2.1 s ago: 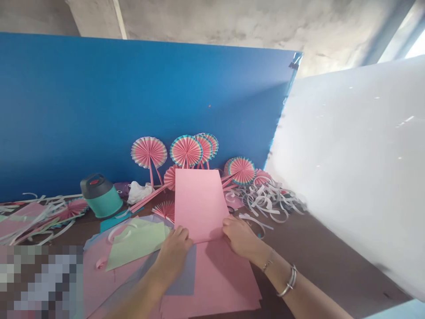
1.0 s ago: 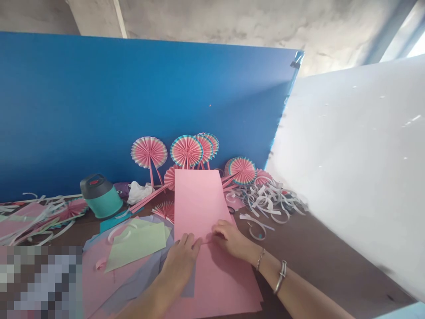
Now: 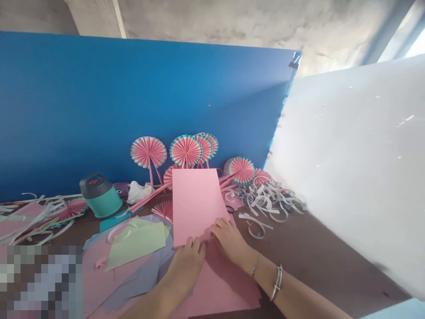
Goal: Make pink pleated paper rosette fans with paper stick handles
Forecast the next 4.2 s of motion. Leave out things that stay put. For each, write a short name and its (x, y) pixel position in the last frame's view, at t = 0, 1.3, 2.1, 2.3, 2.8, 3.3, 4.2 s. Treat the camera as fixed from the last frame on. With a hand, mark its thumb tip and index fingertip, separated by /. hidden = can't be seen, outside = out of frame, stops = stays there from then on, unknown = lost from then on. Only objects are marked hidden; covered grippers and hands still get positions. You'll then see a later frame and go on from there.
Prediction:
left hand: (191, 257)/(202, 245) (170, 245)/(176, 245) (184, 242)/(190, 246) (185, 238)/(190, 243) (180, 250)/(189, 255) (179, 248)/(188, 251) (180, 248)/(189, 247)
right hand: (214, 236)/(212, 238) (226, 240)/(222, 241) (223, 232)/(220, 236) (223, 230)/(219, 234) (221, 239)/(222, 243) (224, 238)/(220, 239) (220, 237)/(218, 239)

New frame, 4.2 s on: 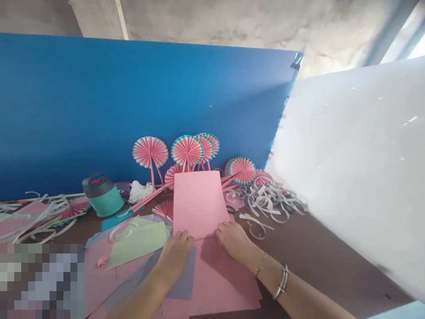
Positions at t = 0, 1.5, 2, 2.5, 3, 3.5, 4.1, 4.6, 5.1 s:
pink paper sheet: (200, 205) (201, 204) (200, 204) (199, 202) (196, 198) (191, 201) (193, 207) stops
left hand: (181, 248)/(190, 247) (180, 249)/(189, 241) (173, 248)/(183, 247) (176, 236)/(180, 243) (184, 220)/(190, 233) (185, 222)/(192, 226) (196, 241)/(197, 240) (186, 243)/(189, 250) (184, 243)/(186, 250)
right hand: (221, 237)/(219, 239) (223, 241)/(218, 241) (225, 233)/(220, 234) (225, 228)/(220, 229) (221, 225)/(212, 225) (218, 229)/(212, 230) (221, 230)/(218, 233) (220, 234)/(222, 240) (223, 235)/(223, 237)

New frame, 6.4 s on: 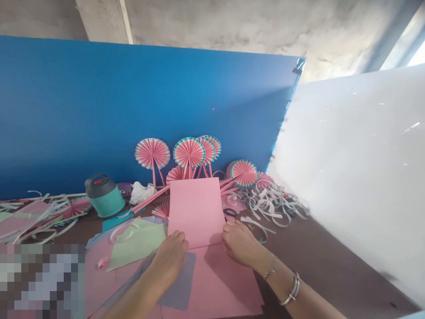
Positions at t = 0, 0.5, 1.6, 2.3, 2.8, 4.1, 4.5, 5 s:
pink paper sheet: (196, 212) (196, 210) (196, 210) (185, 217) (189, 215) (196, 209) (183, 202) (188, 206)
black-handled scissors: (229, 213) (229, 213) (229, 213) (229, 213) (229, 213) hidden (240, 212) (236, 208)
left hand: (180, 250)/(185, 256) (181, 242)/(186, 249) (166, 258)/(173, 254) (190, 228)/(192, 229) (180, 221)/(182, 223) (176, 218)/(175, 227) (169, 216)/(170, 225) (175, 216)/(176, 224)
right hand: (226, 243)/(226, 244) (228, 236)/(223, 239) (224, 241)/(221, 243) (217, 241)/(212, 239) (212, 238)/(213, 249) (227, 221)/(227, 215) (243, 226)/(240, 216) (233, 216)/(228, 212)

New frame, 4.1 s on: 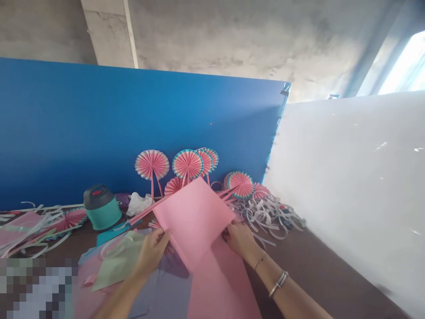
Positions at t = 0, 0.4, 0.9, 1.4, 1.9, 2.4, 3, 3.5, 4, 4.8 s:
pink paper sheet: (194, 221) (180, 213) (186, 217) (184, 211) stops
black-handled scissors: hidden (237, 223) (233, 219) (216, 262) (210, 264) (210, 265) (209, 264) (209, 263) stops
left hand: (173, 230)/(172, 239) (167, 227)/(167, 238) (173, 228)/(174, 236) (165, 224)/(166, 229) (169, 226)/(169, 231) stops
right hand: (225, 233)/(225, 227) (240, 238)/(238, 228) (230, 227)/(225, 223) (220, 274)/(224, 277) (208, 281)/(216, 277) (208, 284)/(216, 279) (208, 283)/(216, 280) (207, 282)/(215, 278) (207, 281)/(215, 277) (206, 281)/(212, 276)

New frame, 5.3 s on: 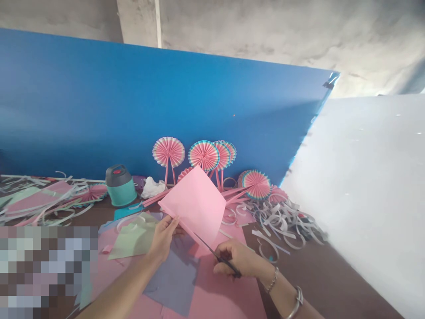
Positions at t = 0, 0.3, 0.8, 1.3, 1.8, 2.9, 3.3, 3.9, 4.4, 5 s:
pink paper sheet: (195, 202) (199, 206) (200, 206) (201, 209) (204, 210) (205, 211) (205, 211) (204, 213) (207, 216) (212, 219)
black-handled scissors: (217, 256) (217, 256) (215, 254) (215, 254) (217, 255) (222, 258) (222, 259) (228, 257) (226, 253) (216, 253)
left hand: (182, 216)/(182, 220) (184, 218)/(184, 223) (184, 218)/(184, 223) (186, 220)/(187, 225) (188, 221)/(187, 226) (191, 223)/(192, 228) (191, 223)/(192, 229) (191, 223)/(191, 229) (193, 226)/(195, 233) (198, 229)/(199, 235)
right hand: (213, 274)/(218, 269) (211, 274)/(213, 268) (211, 271)/(212, 264) (212, 270)/(213, 263) (213, 269)/(215, 263) (217, 270)/(214, 263) (217, 268)/(214, 263) (228, 271)/(228, 268) (228, 267)/(226, 263) (214, 269)/(221, 267)

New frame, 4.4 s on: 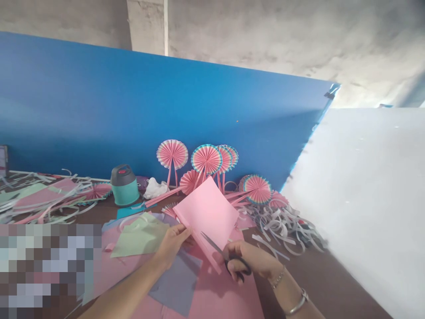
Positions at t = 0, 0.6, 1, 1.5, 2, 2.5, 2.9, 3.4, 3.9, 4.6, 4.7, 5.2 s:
pink paper sheet: (208, 218) (213, 222) (213, 221) (214, 222) (214, 223) (214, 223) (215, 223) stops
black-handled scissors: (226, 256) (216, 255) (214, 253) stops
right hand: (228, 270)/(226, 266) (214, 271)/(221, 270) (207, 267)/(216, 266) (205, 265)/(213, 264) stops

